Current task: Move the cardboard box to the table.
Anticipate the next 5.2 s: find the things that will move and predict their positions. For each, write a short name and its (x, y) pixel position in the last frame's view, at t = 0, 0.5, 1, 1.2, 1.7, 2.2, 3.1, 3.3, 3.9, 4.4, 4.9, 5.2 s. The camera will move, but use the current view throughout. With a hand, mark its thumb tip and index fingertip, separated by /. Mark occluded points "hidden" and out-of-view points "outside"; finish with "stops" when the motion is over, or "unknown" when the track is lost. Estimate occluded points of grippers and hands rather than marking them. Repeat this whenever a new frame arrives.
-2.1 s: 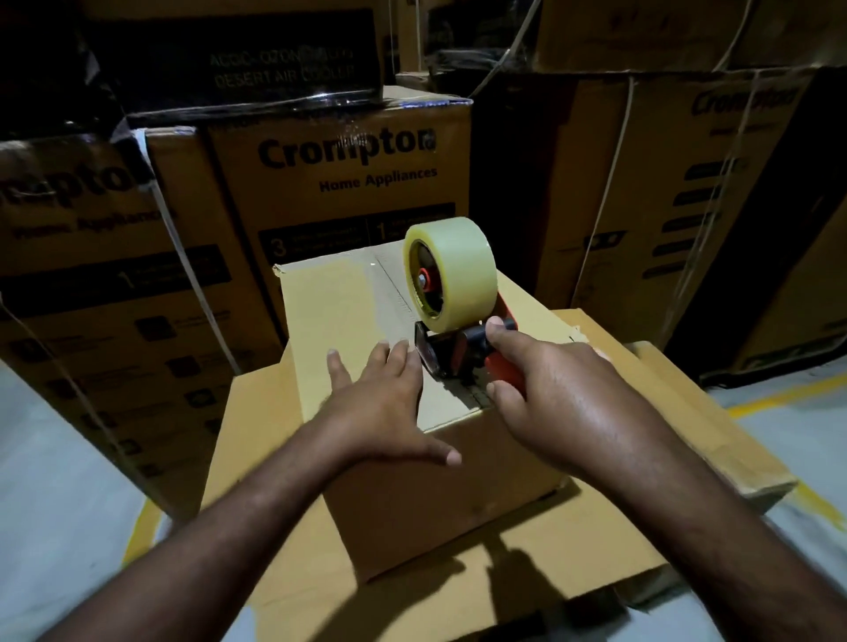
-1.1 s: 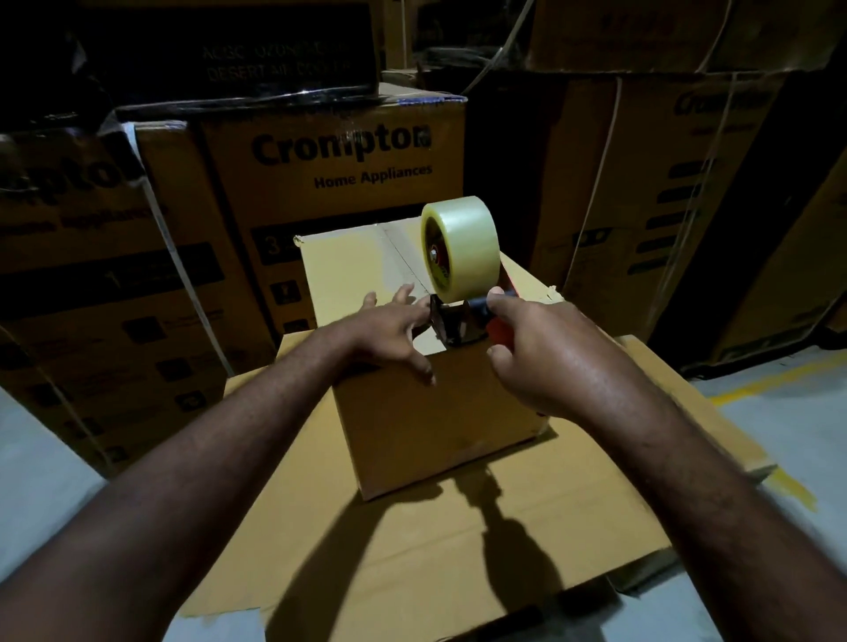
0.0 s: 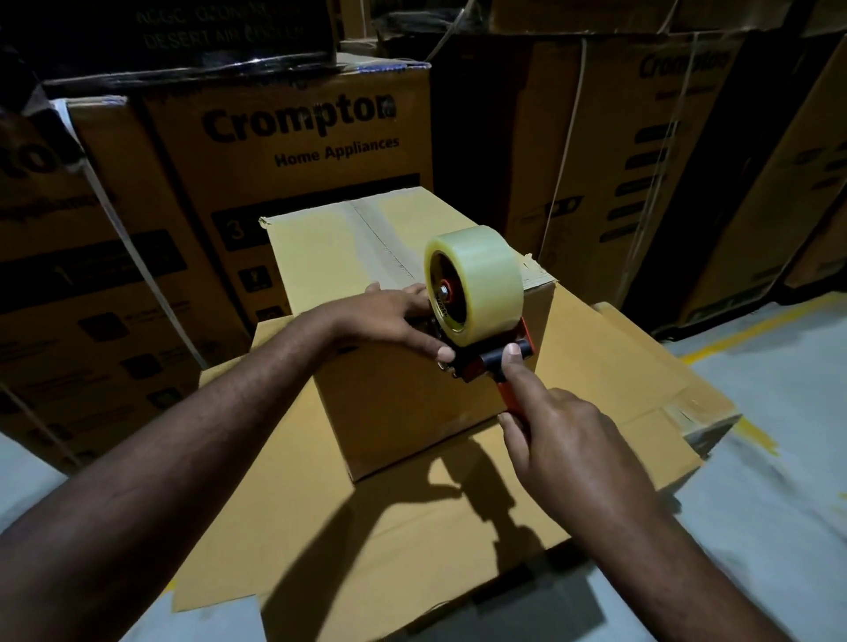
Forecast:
plain cardboard box: (400, 338) (395, 327) (403, 330) (405, 323) (416, 329) (417, 327) (437, 312) stops
red-handled tape dispenser with tape roll: (483, 324) (475, 338) (538, 272) (556, 242) (515, 229) (429, 254) (344, 185) (329, 175) (339, 183) (312, 170) (292, 175) (299, 207)
left hand: (452, 354)/(458, 312) (447, 363)/(448, 315) (464, 299)/(449, 307) (471, 316)/(444, 311) (420, 346)/(421, 335) (306, 292)/(330, 276) (302, 222)/(305, 215) (272, 184)/(290, 201) (275, 188)/(327, 230) (278, 214)/(283, 223) (265, 225)/(272, 221) (264, 223)/(266, 221)
right hand: (493, 403)/(513, 322) (491, 419)/(510, 334) (552, 349)/(574, 264) (563, 325)/(594, 240) (527, 320)/(555, 235) (448, 329)/(465, 249) (385, 276)/(393, 208) (377, 268)/(378, 200) (385, 270)/(383, 194) (353, 254)/(359, 191) (339, 248)/(333, 189) (348, 277)/(332, 214)

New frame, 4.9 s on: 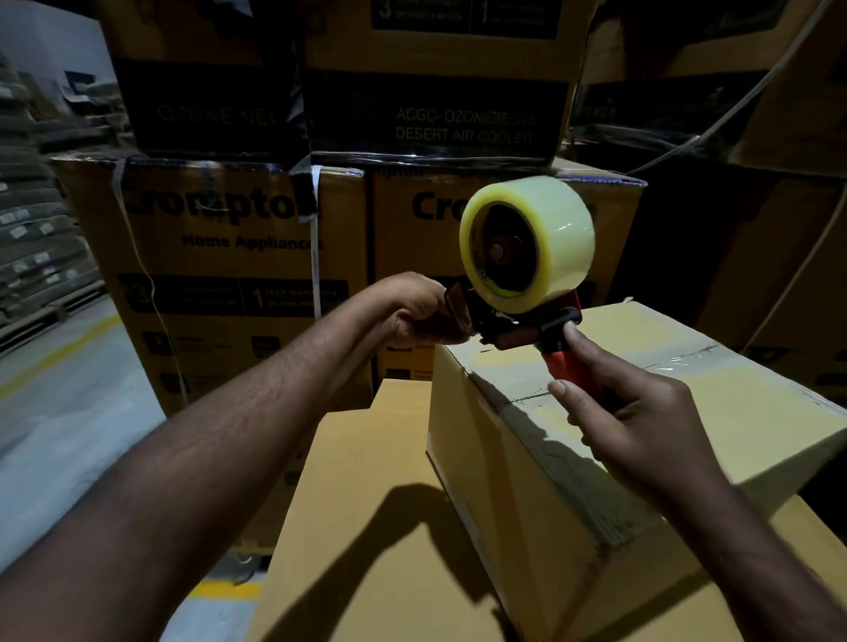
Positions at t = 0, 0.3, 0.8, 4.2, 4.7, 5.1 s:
red-handled tape dispenser with tape roll: (529, 297) (513, 322) (508, 353) (562, 444) (596, 474) (649, 543)
left hand: (457, 319)/(467, 318) (449, 311)/(453, 311) (443, 323)/(439, 321) unknown
right hand: (559, 391)/(570, 322) (542, 412)/(550, 342) (537, 443)/(538, 375) (628, 549)/(610, 428) (677, 626)/(646, 485) unknown

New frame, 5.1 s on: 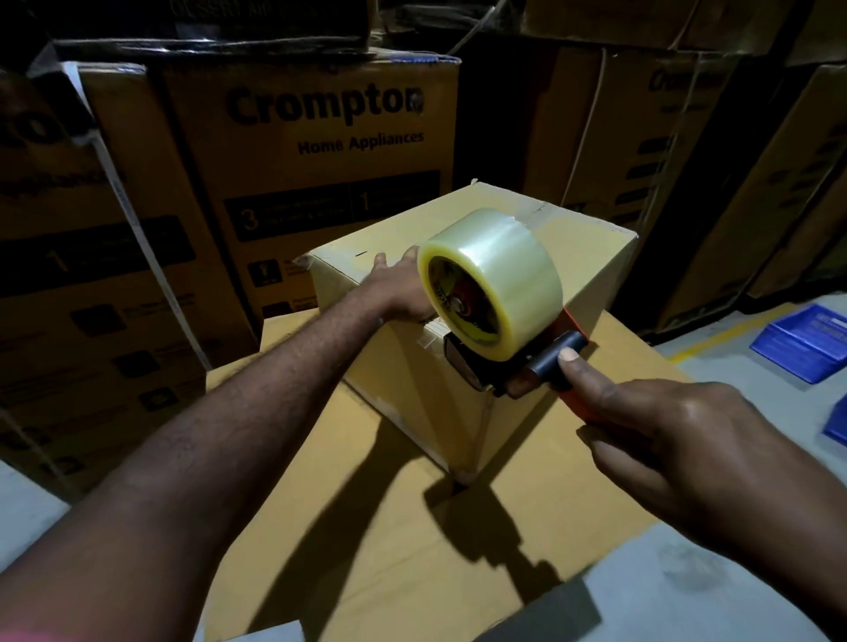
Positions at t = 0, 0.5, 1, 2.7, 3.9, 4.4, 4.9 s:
plain cardboard box: hidden (473, 315) (478, 313) (455, 315) (516, 351) (553, 330) (535, 325)
red-handled tape dispenser with tape roll: (507, 324) (563, 368) (559, 385) (545, 421) (529, 206) (471, 178) (445, 199)

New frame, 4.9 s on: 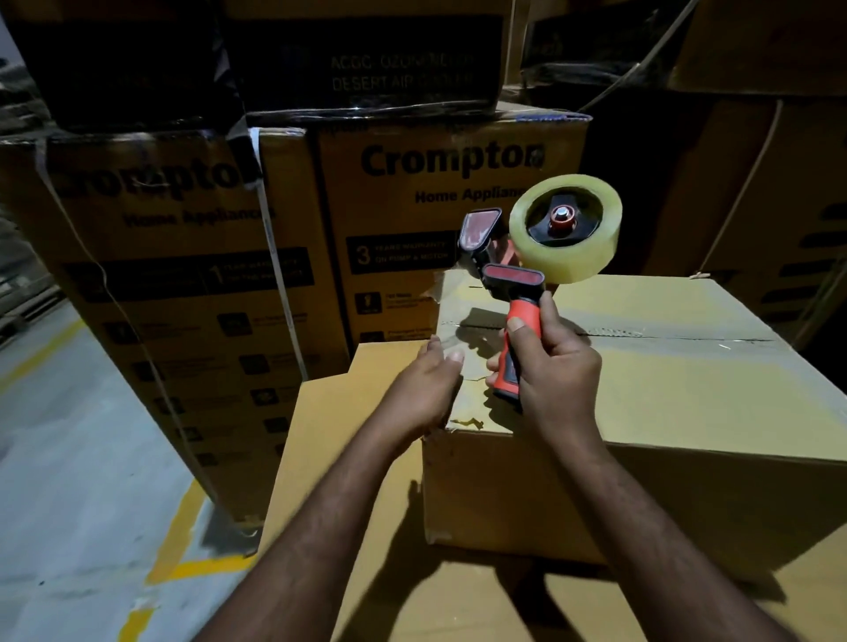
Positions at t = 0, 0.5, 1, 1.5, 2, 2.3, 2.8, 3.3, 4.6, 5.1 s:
red-handled tape dispenser with tape roll: (536, 267) (520, 268) (543, 275) (537, 275) (545, 276) (544, 276) (555, 274) (642, 280) (839, 253) (795, 251)
left hand: (454, 339)/(445, 330) (462, 305)/(455, 319) (461, 290)/(465, 307) (441, 282)/(436, 266) (449, 303)/(458, 296) (409, 267)/(427, 308) (446, 235)/(452, 287) (527, 264)/(542, 266) (711, 252)/(731, 255) (695, 269)/(712, 265)
right hand: (516, 323)/(546, 289) (504, 342)/(532, 296) (522, 334)/(551, 294) (516, 330)/(545, 293) (525, 332)/(557, 295) (517, 327)/(551, 294) (523, 328)/(559, 297) (616, 357)/(655, 312) (835, 313)/outside (797, 306)/(816, 273)

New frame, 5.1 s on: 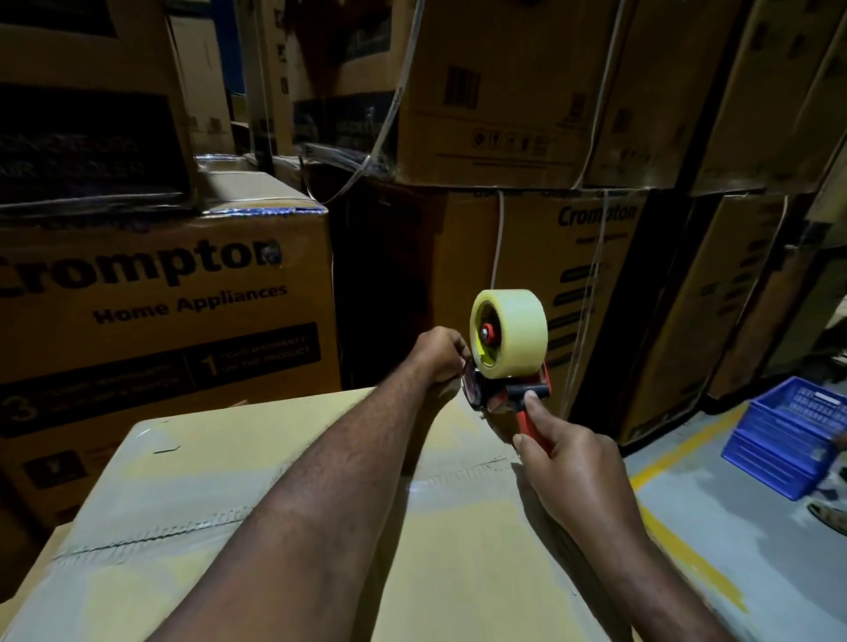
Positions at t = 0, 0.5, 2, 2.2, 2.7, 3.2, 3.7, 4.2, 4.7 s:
plain cardboard box: (344, 529) (344, 529) (355, 583) (354, 580) (345, 587) (349, 601) (343, 604) (355, 639) outside
red-handled tape dispenser with tape roll: (508, 365) (517, 367) (557, 411) (574, 427) (630, 489) (639, 500) (711, 576) (721, 589) outside
left hand: (453, 365)/(466, 361) (458, 368)/(455, 367) (519, 411)/(502, 396) (524, 416)/(502, 382) (518, 411)/(501, 373) (553, 459)/(555, 419) (531, 447)/(539, 410) (587, 514)/(600, 485) (582, 506)/(591, 487)
right hand: (519, 429)/(530, 386) (527, 426)/(537, 383) (588, 481)/(577, 414) (597, 500)/(596, 428) (670, 601)/(660, 501) (680, 624)/(675, 519) outside/(759, 622) outside/(759, 636) outside

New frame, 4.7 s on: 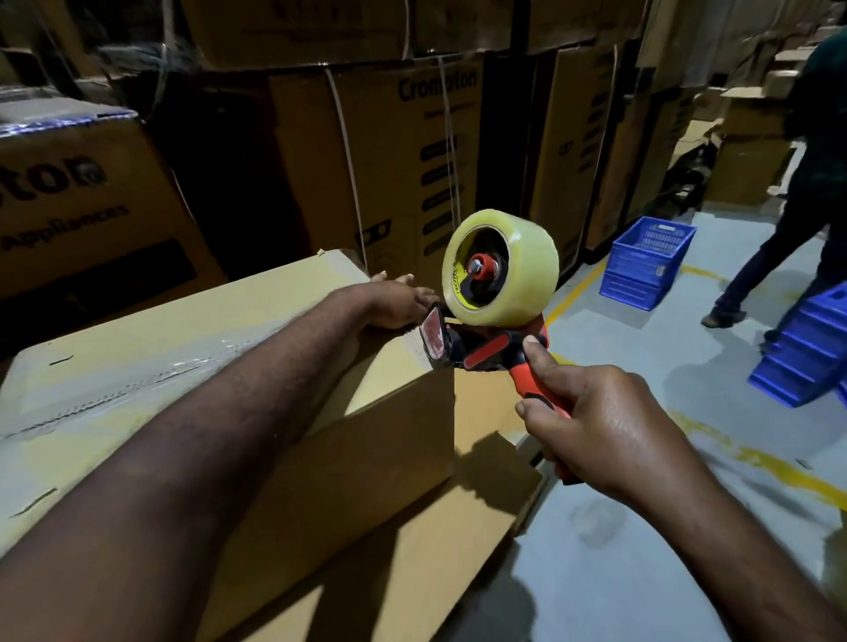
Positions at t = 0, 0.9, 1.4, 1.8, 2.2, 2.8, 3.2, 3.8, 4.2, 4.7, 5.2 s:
plain cardboard box: (251, 430) (247, 446) (233, 455) (235, 450) (230, 446) (224, 450) (220, 453) (213, 456) (188, 466) (48, 501) (18, 498)
red-handled tape dispenser with tape roll: (500, 315) (530, 374) (504, 393) (510, 396) (491, 388) (495, 390) (482, 392) (475, 412) (498, 414) (397, 413) (369, 422)
left hand: (423, 310)/(435, 300) (457, 329)/(473, 339) (447, 333)/(452, 344) (451, 349)/(464, 347) (443, 363)/(444, 365) (437, 357)/(429, 374) (433, 376)/(426, 376) (430, 385)/(436, 376) (430, 353)/(428, 362) (294, 424)/(312, 377) (291, 419)/(268, 343)
right hand: (526, 401)/(517, 336) (537, 493)/(547, 414) (510, 512)/(521, 436) (514, 512)/(529, 438) (521, 503)/(523, 433) (517, 490)/(522, 425) (535, 493)/(529, 420) (493, 505)/(491, 441) (528, 491)/(523, 427) (401, 455)/(418, 415) (363, 445)/(371, 429)

